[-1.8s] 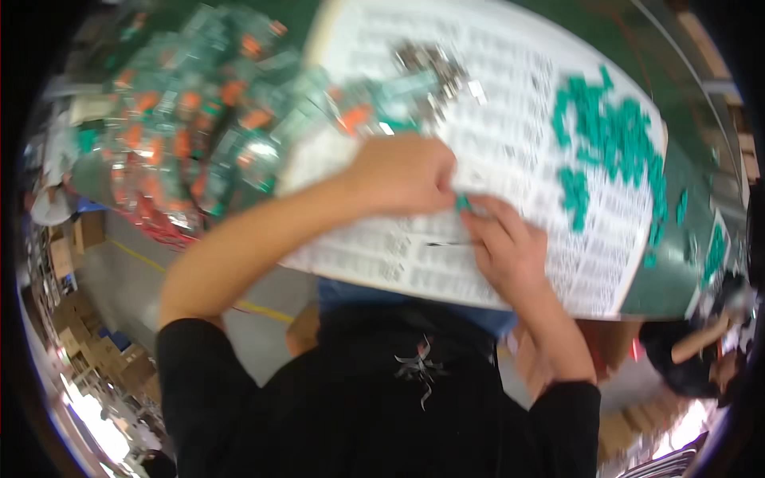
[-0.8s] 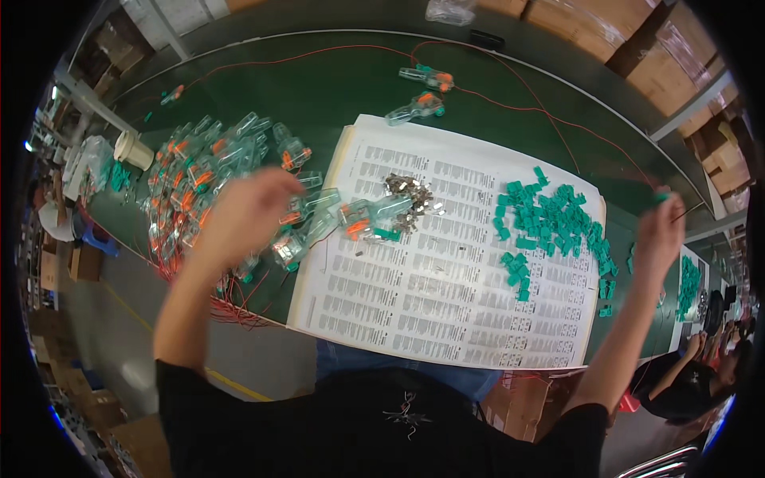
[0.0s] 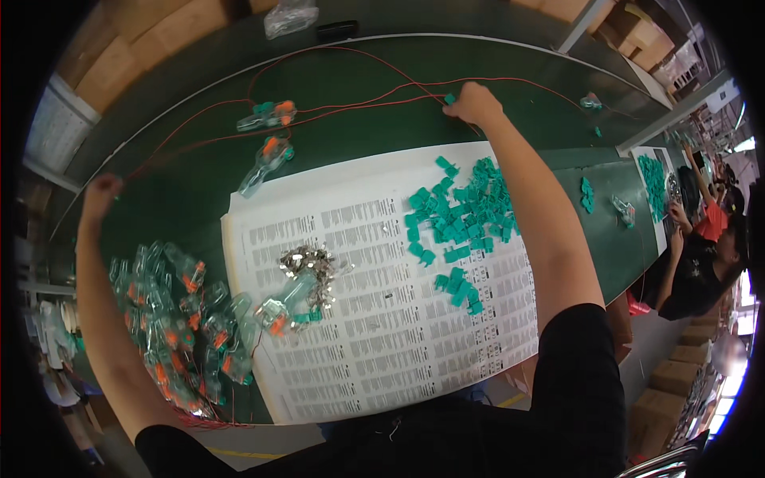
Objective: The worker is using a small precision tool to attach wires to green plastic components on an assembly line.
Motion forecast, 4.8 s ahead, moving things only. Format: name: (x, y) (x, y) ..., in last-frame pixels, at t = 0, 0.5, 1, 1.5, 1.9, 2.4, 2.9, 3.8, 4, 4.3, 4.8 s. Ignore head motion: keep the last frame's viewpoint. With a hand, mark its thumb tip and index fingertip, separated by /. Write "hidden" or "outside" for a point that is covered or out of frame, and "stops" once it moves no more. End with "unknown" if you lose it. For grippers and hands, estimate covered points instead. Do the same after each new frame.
small black-handled screwdriver: hidden hidden hidden (700, 187) (653, 195) hidden hidden (410, 318) (416, 325) (421, 316) (416, 316)
red wire assembly with green connector: (451, 99) (419, 99) (419, 99) (419, 99) (419, 99) (419, 99) hidden hidden hidden hidden hidden
red and black wire with clear plastic toy: (371, 56) (455, 45) (367, 8) (574, 75) (458, 121) (476, 375) (379, 366) (383, 341) (386, 355) (389, 349) (384, 336)
left hand: (114, 180)/(112, 176) (363, 105)/(357, 54) outside unknown
right hand: (453, 94)/(467, 89) (457, 64)/(470, 47) unknown

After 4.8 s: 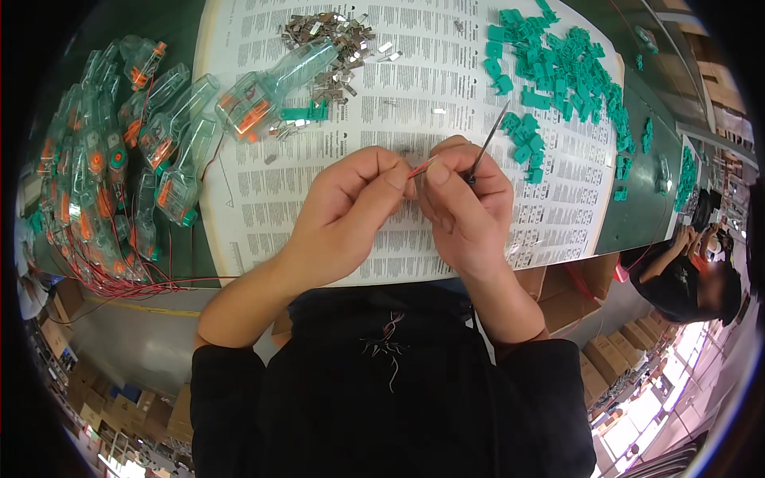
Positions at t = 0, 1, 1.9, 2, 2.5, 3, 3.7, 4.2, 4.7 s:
small black-handled screwdriver: (482, 151) (559, 171) (440, 142) (444, 132) (470, 115) (415, 120) (409, 124) stops
red and black wire with clear plastic toy: (417, 170) (390, 193) (343, 134) (359, 178) (395, 171) (369, 156) (370, 160) stops
green hinged plastic connector: hidden (525, 140) (406, 156) stops
small metal contact: hidden hidden hidden hidden (442, 124) (394, 157) (388, 164) (391, 164) (395, 163)
left hand: (406, 179)/(410, 189) (394, 190)/(390, 196) (335, 139)/(337, 146) (352, 169)/(351, 172) (387, 183)/(385, 183) (370, 172)/(360, 172) (370, 174)/(359, 180) stops
right hand: (434, 173)/(433, 168) (508, 160)/(519, 142) (424, 164)/(417, 141) (433, 149)/(431, 127) (440, 135)/(447, 126) (406, 153)/(390, 143) (409, 153)/(389, 149) (407, 157)/(389, 151) (414, 155)/(390, 153)

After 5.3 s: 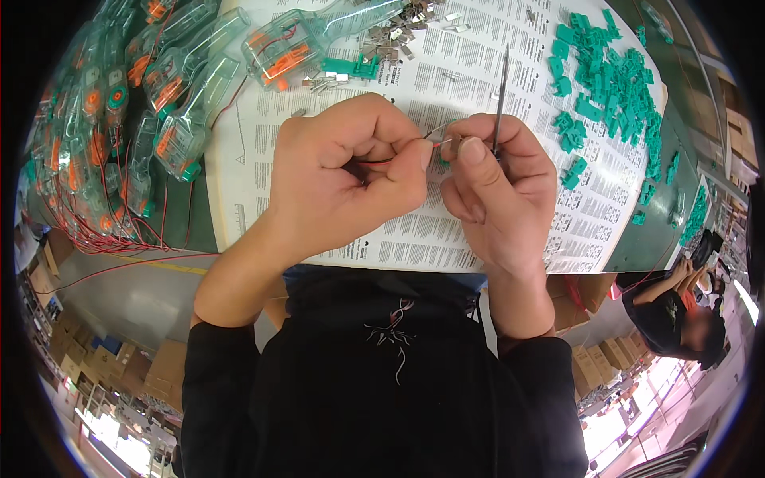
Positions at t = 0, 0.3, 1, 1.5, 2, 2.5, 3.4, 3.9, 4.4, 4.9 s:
small black-handled screwdriver: (500, 110) (493, 109) (485, 112) (474, 121) (496, 127) (489, 183) (488, 186) (485, 177) (460, 155) (470, 154)
red and black wire with clear plastic toy: (427, 136) (425, 136) (425, 140) (426, 131) (420, 161) (451, 202) (441, 186) (449, 176) (430, 160) (428, 162)
small metal contact: (453, 141) (452, 140) (447, 144) (438, 139) (445, 160) (457, 202) (458, 186) (459, 179) (453, 163) (453, 160)
left hand: (420, 153)/(405, 160) (417, 151)/(402, 158) (416, 159)/(405, 160) (421, 155)/(412, 149) (418, 176)/(429, 146) (434, 200)/(442, 188) (437, 192)/(440, 179) (433, 178)/(442, 170) (418, 164)/(424, 156) (422, 164)/(426, 160)
right hand: (468, 144)/(454, 124) (465, 139)/(454, 120) (456, 156)/(452, 132) (440, 156)/(445, 125) (447, 176)/(458, 147) (458, 211)/(462, 191) (462, 192)/(472, 178) (465, 179)/(475, 167) (463, 164)/(469, 158) (465, 165)/(476, 164)

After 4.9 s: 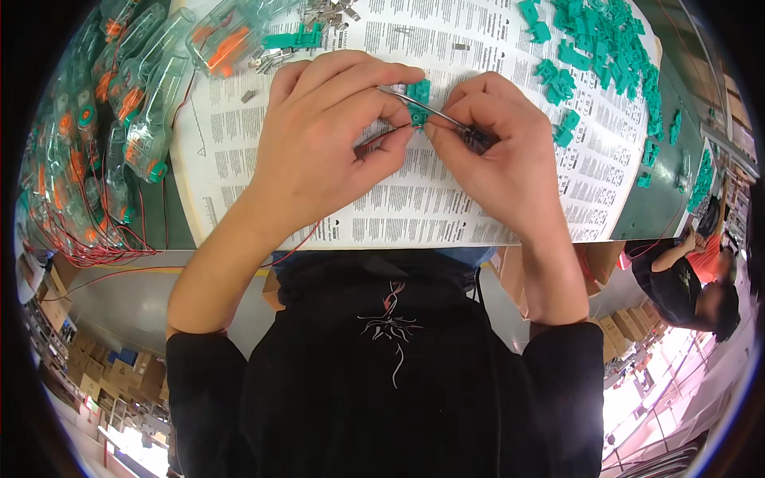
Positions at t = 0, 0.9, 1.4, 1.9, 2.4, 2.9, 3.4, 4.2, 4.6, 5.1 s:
small black-handled screwdriver: (442, 116) (459, 135) (442, 131) (450, 134) (428, 113) (440, 116) (464, 135) (457, 133) (434, 129) (449, 11)
red and black wire with clear plastic toy: (394, 129) (394, 129) (393, 128) (393, 122) (384, 120) (398, 116) (393, 115) (396, 112) (398, 109) (394, 131)
left hand: (389, 132)/(390, 126) (391, 129)/(388, 125) (390, 127)/(385, 125) (389, 119)/(391, 114) (414, 128)/(414, 103) (400, 120)/(394, 106) (395, 118)/(391, 109) (402, 112)/(397, 103) (401, 109)/(400, 100) (402, 129)/(400, 124)
right hand: (438, 129)/(449, 125) (499, 155)/(478, 136) (505, 163)/(470, 145) (484, 150)/(470, 141) (462, 86)/(473, 79) (482, 112)/(484, 102) (477, 145)/(473, 133) (486, 145)/(484, 133) (468, 137)/(481, 140) (434, 33)/(436, 11)

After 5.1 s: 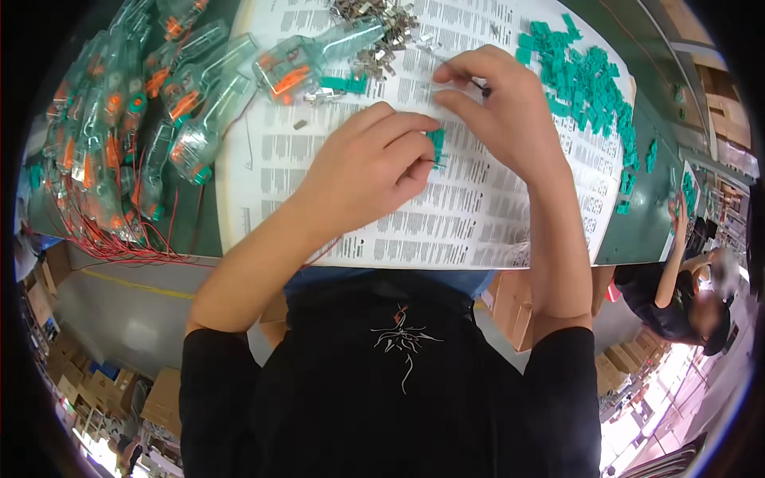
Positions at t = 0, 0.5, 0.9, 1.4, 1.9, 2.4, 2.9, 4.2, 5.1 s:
small black-handled screwdriver: (460, 72) (500, 125) (495, 126) (481, 133) (481, 131) (472, 135) (475, 128) (467, 141) (466, 154)
red and black wire with clear plastic toy: (412, 167) (417, 171) (416, 161) (417, 160) (416, 161) (417, 163) (426, 151) (432, 151) (432, 162)
small metal contact: hidden (456, 140) (449, 144) (439, 151) (441, 151) (438, 154) (442, 150) (438, 150) (442, 163)
left hand: (419, 166)/(419, 162) (424, 170)/(415, 166) (425, 164)/(414, 162) (425, 164)/(414, 160) (425, 163)/(414, 159) (426, 156)/(428, 143) (425, 161)/(434, 143) (423, 158)/(432, 143) (422, 166)/(423, 157)
right hand: (448, 89)/(450, 71) (457, 142)/(456, 124) (454, 145)/(452, 132) (446, 151)/(442, 141) (447, 152)/(442, 141) (444, 156)/(444, 140) (445, 149)/(454, 133) (443, 156)/(449, 145) (451, 169)/(455, 158)

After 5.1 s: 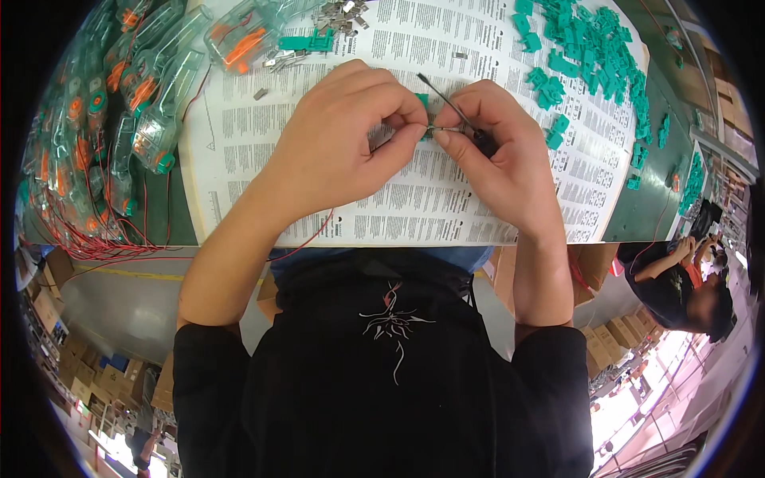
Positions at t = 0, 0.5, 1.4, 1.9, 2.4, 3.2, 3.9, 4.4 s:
small black-handled screwdriver: (460, 117) (451, 114) (451, 117) (455, 110) (455, 112) (453, 110) (443, 98) (458, 130)
red and black wire with clear plastic toy: (421, 127) (396, 129) (396, 135) (394, 135) (395, 137) (398, 135) (396, 134) (388, 136)
right hand: (443, 134)/(448, 123) (439, 127)/(440, 116) (443, 128)/(447, 120) (441, 128)/(447, 119) (444, 128)/(447, 119) (439, 126)/(446, 121) (439, 128)/(445, 124) (477, 144)/(468, 126)

